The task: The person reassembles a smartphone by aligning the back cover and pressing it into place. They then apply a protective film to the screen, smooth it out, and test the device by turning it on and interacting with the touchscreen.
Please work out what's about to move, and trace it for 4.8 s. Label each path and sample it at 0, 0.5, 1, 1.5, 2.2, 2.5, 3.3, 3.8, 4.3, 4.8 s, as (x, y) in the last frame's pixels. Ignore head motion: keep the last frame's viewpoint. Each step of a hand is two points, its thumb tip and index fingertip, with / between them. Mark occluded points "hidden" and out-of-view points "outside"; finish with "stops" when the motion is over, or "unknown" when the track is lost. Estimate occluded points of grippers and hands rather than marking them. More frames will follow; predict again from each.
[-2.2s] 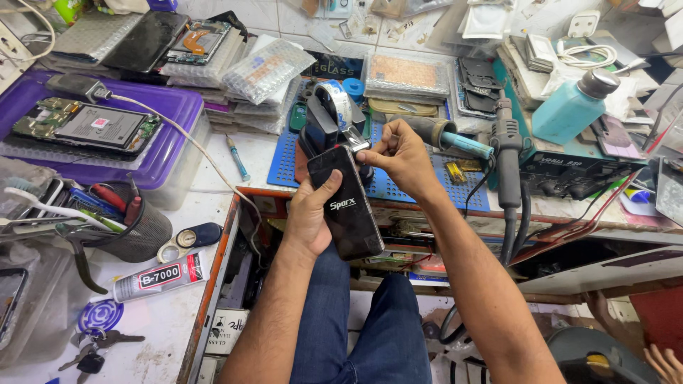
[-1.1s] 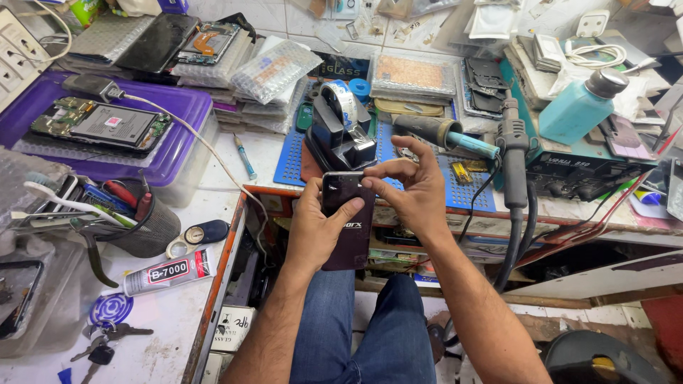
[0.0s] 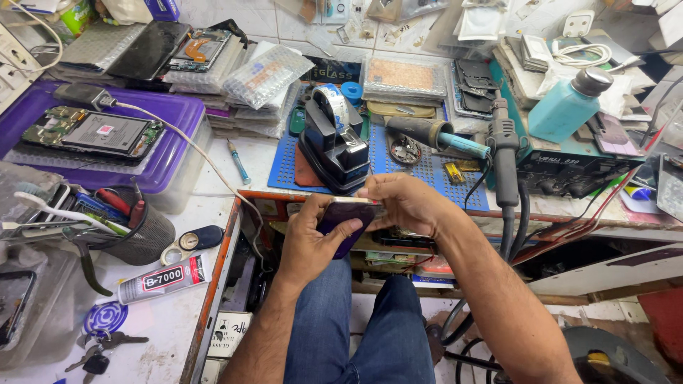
black smartphone: (348, 224) (344, 232) (335, 234) (343, 225) (368, 235) (329, 174) (325, 183) (310, 183) stops
left hand: (360, 222)/(345, 206) (354, 215)/(341, 202) (342, 212)/(329, 200) (328, 202)/(329, 188) (361, 244)/(367, 227) (328, 180)/(327, 151) (325, 181)/(321, 153) (321, 187)/(303, 157) (329, 187)/(312, 161) (328, 188)/(307, 162)
right hand: (366, 188)/(369, 198) (381, 171)/(357, 186) (361, 199)/(357, 189) (360, 227)/(360, 223) (371, 142)/(372, 135) (352, 129)/(365, 124) (355, 157)/(376, 146) (383, 192)/(384, 170) (363, 220)/(371, 181) (350, 226)/(373, 168)

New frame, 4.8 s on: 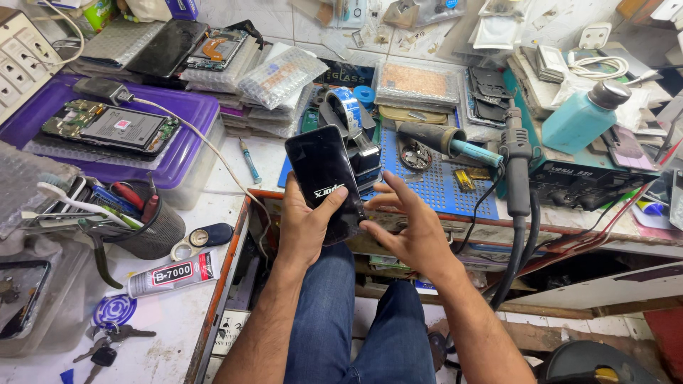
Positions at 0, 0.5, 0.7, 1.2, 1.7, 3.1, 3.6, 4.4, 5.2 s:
black smartphone: (326, 186) (329, 197) (318, 193) (322, 195) (335, 198) (350, 196) (339, 205) (342, 211) (350, 222)
left hand: (342, 189)/(322, 162) (345, 199)/(328, 171) (333, 188)/(316, 170) (333, 190)/(321, 176) (339, 196)/(334, 176) (341, 175)/(350, 165) (343, 190)/(339, 174) (346, 194)/(342, 182) (355, 204)/(350, 191)
right hand: (363, 227)/(389, 171) (382, 192)/(411, 146) (375, 217)/(370, 205) (370, 211)/(364, 221) (365, 233)/(320, 238) (375, 158)/(392, 146) (384, 173)/(396, 158) (368, 191)/(382, 158) (380, 162)/(415, 113)

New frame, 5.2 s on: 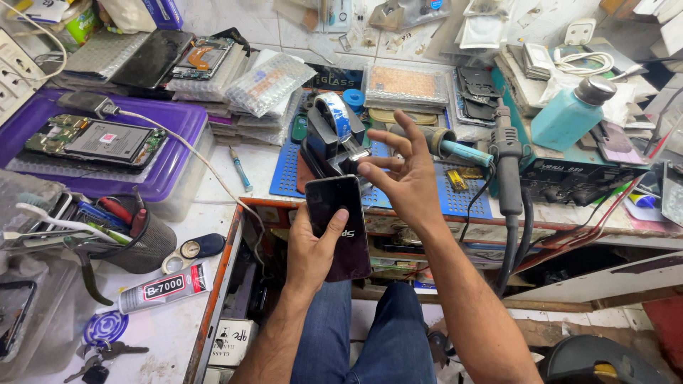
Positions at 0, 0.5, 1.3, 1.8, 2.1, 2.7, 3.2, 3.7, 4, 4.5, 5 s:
black smartphone: (339, 227) (340, 228) (346, 215) (344, 195) (348, 194) (324, 207) (324, 210) (323, 211) (327, 216) (327, 217) (333, 223)
left hand: (344, 209)/(339, 196) (339, 211)/(338, 200) (335, 195)/(346, 183) (334, 174)/(344, 163) (336, 173)/(344, 165) (322, 188)/(319, 180) (321, 189)/(318, 178) (322, 191)/(316, 180) (328, 198)/(322, 187) (327, 199)/(323, 187) (331, 204)/(330, 192)
right hand: (367, 166)/(401, 116) (368, 184)/(366, 197) (382, 152)/(380, 151) (360, 129)/(381, 123) (363, 161)/(383, 151) (375, 189)/(381, 176) (355, 216)/(366, 187) (351, 218)/(366, 180) (349, 212)/(385, 147) (369, 203)/(358, 206) (366, 213)/(351, 212)

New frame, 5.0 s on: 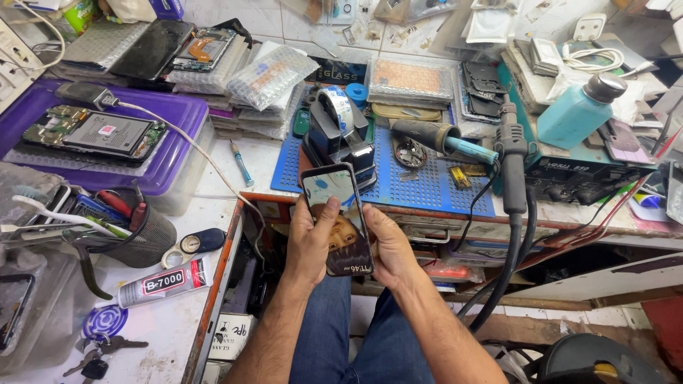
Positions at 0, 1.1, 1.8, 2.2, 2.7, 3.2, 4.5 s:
black smartphone: (336, 219) (342, 270) (409, 344) (444, 336) (332, 283) (282, 263) (321, 172)
black tape dispenser: (338, 135) (338, 135) (273, 267) (234, 310) hidden hidden hidden
green phone case: (301, 124) (301, 124) (301, 124) (301, 124) (301, 124) (332, 127) (306, 162)
left hand: (334, 199)/(333, 187) (289, 234)/(369, 243) (353, 374)/(403, 374) (345, 379)/(400, 376) (302, 283)/(366, 279) (250, 249)/(301, 230) (255, 161)/(240, 152)
right hand: (369, 209)/(354, 208) (354, 227)/(350, 225) (339, 292)/(352, 247) (254, 338)/(268, 298) (268, 350)/(259, 333) (378, 144)/(361, 138) (342, 192)/(339, 154)

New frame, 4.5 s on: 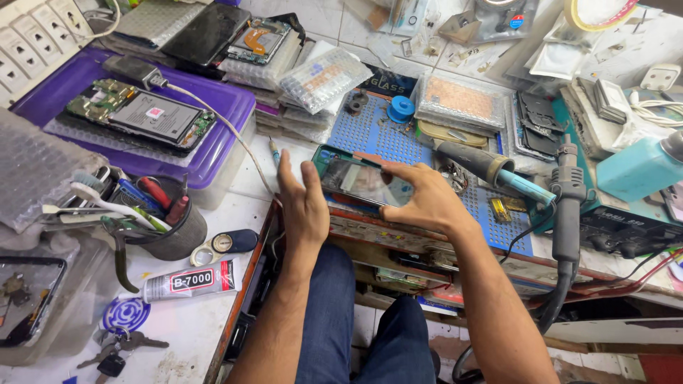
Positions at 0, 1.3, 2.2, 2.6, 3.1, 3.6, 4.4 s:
black smartphone: (366, 185) (387, 197) (379, 198) (386, 201) (375, 215) (380, 221) (370, 214)
green phone case: (357, 174) (401, 202) (399, 205) (411, 211) (392, 227) (400, 235) (388, 228)
left hand: (307, 166)/(286, 152) (353, 187)/(344, 158) (366, 209)/(338, 163) (373, 213)/(353, 165) (329, 200)/(397, 195) (336, 204)/(401, 200) (326, 199)/(393, 189)
right hand: (386, 209)/(386, 168) (437, 221)/(436, 210) (395, 253)/(436, 204) (372, 251)/(438, 189) (365, 308)/(386, 265) (428, 254)/(438, 205) (379, 299)/(374, 277)

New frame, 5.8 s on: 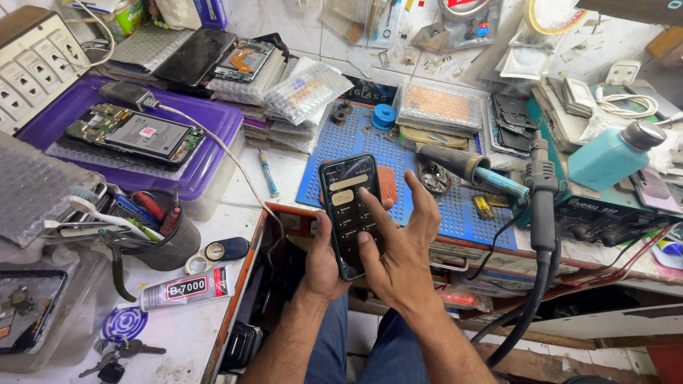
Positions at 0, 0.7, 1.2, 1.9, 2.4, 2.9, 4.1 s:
black smartphone: (353, 217) (339, 210) (340, 208) (365, 225) (350, 211) (344, 210) (354, 224)
green phone case: (353, 217) (339, 210) (340, 208) (365, 225) (350, 211) (344, 210) (354, 224)
left hand: (315, 211)/(367, 193) (295, 208)/(358, 184) (300, 205)/(359, 181) (330, 227)/(382, 211) (305, 202)/(365, 181) (299, 203)/(359, 182) (312, 209)/(373, 202)
right hand: (362, 236)/(365, 195) (354, 270)/(360, 227) (357, 289)/(363, 247) (353, 236)/(366, 190) (354, 287)/(360, 242) (398, 274)/(413, 236) (393, 316)/(403, 291)

